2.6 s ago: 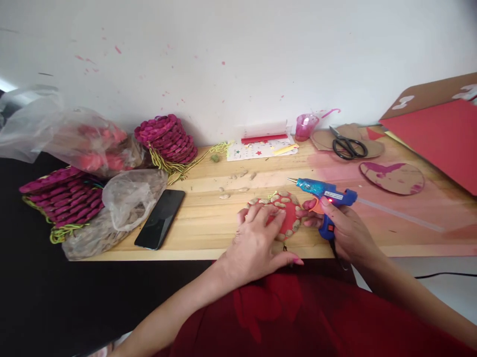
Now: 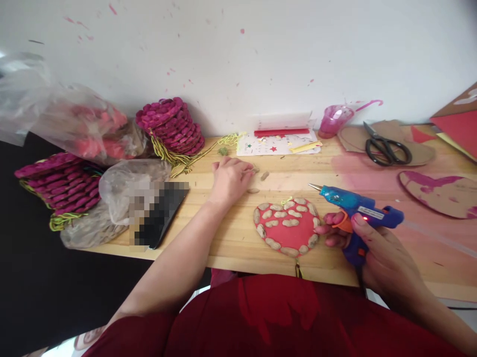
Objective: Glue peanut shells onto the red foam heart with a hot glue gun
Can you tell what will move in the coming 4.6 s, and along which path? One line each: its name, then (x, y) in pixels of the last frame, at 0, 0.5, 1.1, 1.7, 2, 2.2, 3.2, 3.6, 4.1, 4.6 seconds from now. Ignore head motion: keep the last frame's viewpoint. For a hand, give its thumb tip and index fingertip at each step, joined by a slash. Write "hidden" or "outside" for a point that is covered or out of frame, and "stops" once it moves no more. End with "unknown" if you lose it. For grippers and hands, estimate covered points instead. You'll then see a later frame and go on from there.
blue hot glue gun: (358, 209) (356, 209) (357, 207) (363, 212) (368, 215) (377, 231) (394, 295) (388, 289) (383, 283) (378, 275)
peanut shell: hidden hidden hidden hidden (261, 179) (267, 204) (288, 247) stops
left hand: (249, 172)/(251, 171) (247, 176)/(249, 174) (251, 174)/(253, 179) (250, 173)/(254, 176) (262, 182)/(258, 179) (265, 209)/(261, 202) (287, 249)/(280, 244) (286, 248)/(278, 243) stops
right hand: (346, 216)/(337, 221) (345, 215)/(335, 220) (346, 215)/(336, 221) (350, 217)/(339, 222) (357, 222)/(342, 225) (365, 240)/(344, 243) (371, 314)/(352, 321) (364, 305)/(346, 310) (360, 297)/(346, 308) (356, 292)/(346, 305)

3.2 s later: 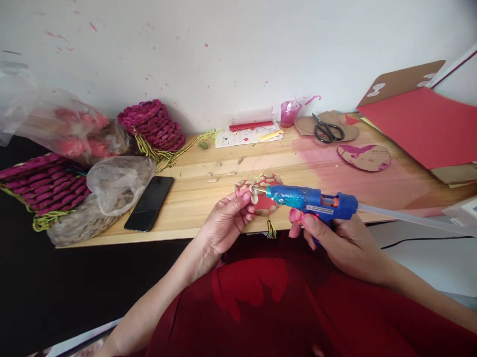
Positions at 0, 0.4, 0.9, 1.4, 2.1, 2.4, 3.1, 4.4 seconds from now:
blue hot glue gun: (313, 202) (311, 201) (310, 200) (308, 197) (305, 196) (305, 197) (305, 205) (304, 204)
right hand: (301, 215)/(295, 228) (298, 213)/(292, 224) (297, 210)/(294, 225) (296, 210)/(294, 224) (294, 208)/(295, 225) (294, 209)/(296, 226) (295, 216)/(296, 231) (294, 218)/(301, 234)

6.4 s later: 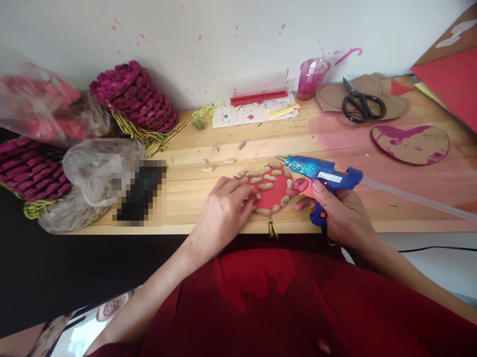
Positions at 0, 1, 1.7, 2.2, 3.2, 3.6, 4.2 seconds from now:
left hand: (249, 199)/(258, 198) (242, 193)/(252, 191) (252, 194)/(255, 198) (250, 192)/(252, 203) (253, 193)/(259, 199) (254, 195)/(262, 196) (232, 191)/(252, 184)

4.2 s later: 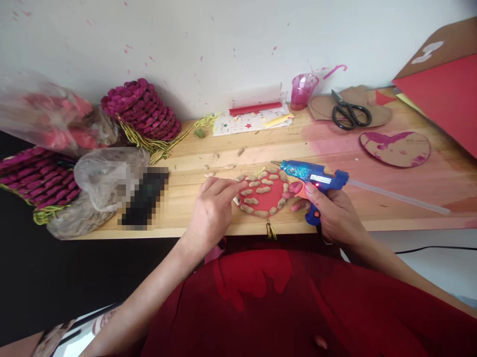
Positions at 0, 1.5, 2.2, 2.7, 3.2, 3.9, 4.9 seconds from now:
peanut shell: (209, 174) (209, 174) (209, 174) (209, 174) (211, 174) (225, 181) hidden
left hand: (231, 194)/(250, 188) (249, 215)/(255, 201) (231, 206)/(245, 193) (200, 178)/(203, 176) (207, 173)/(209, 177) (220, 180)/(220, 183) (258, 194)/(258, 199)

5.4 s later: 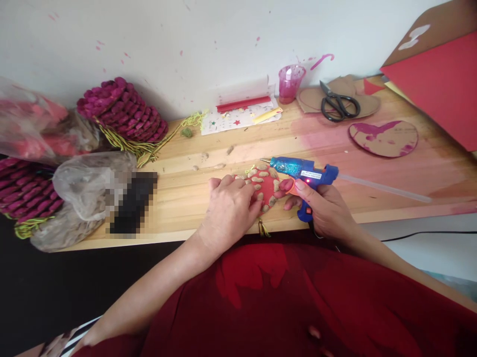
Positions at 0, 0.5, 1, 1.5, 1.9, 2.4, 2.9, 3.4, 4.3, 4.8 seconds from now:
blue hot glue gun: (304, 172) (304, 170) (305, 170) (292, 151) (310, 168) (313, 174) (295, 164) (301, 173) stops
left hand: (257, 197)/(251, 203) (254, 199)/(260, 197) (241, 203)/(243, 203) (247, 220)/(231, 182) (243, 204)/(228, 167) (224, 187)/(223, 173) (232, 218)/(236, 208) (218, 197)/(221, 197) (234, 190)/(234, 192) (224, 186)/(226, 187)
right hand: (293, 180)/(283, 188) (293, 180)/(282, 189) (295, 179)/(286, 187) (288, 154)/(283, 165) (300, 174)/(292, 176) (302, 178)/(294, 180) (288, 170)/(279, 170) (292, 180)/(286, 181) (292, 179)/(288, 185) (293, 179)/(289, 186)

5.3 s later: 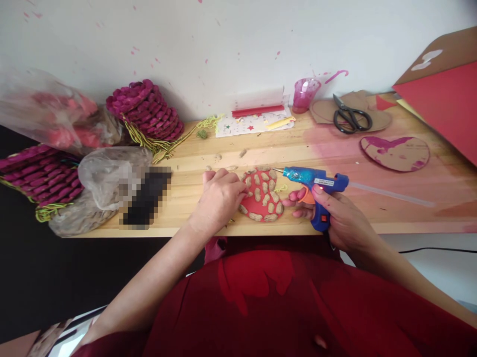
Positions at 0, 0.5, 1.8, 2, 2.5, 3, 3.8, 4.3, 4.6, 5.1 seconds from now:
blue hot glue gun: (317, 179) (316, 181) (321, 211) (320, 213) (317, 210) (316, 208) (314, 204) (314, 205) (316, 209) (311, 211)
left hand: (244, 191)/(245, 196) (245, 190)/(243, 200) (250, 200)/(248, 199) (251, 200)/(249, 199) (250, 201)/(248, 200) (249, 200)/(247, 199) (248, 199)/(247, 198) (249, 198)/(246, 197) (244, 193)/(241, 192) (245, 192)/(242, 193)
right hand: (309, 186)/(302, 192) (307, 186)/(302, 194) (312, 226)/(301, 239) (312, 227)/(301, 237) (309, 226)/(299, 236) (307, 224)/(300, 238) (305, 221)/(300, 237) (306, 220)/(302, 235) (307, 226)/(301, 237) (302, 228)/(300, 241)

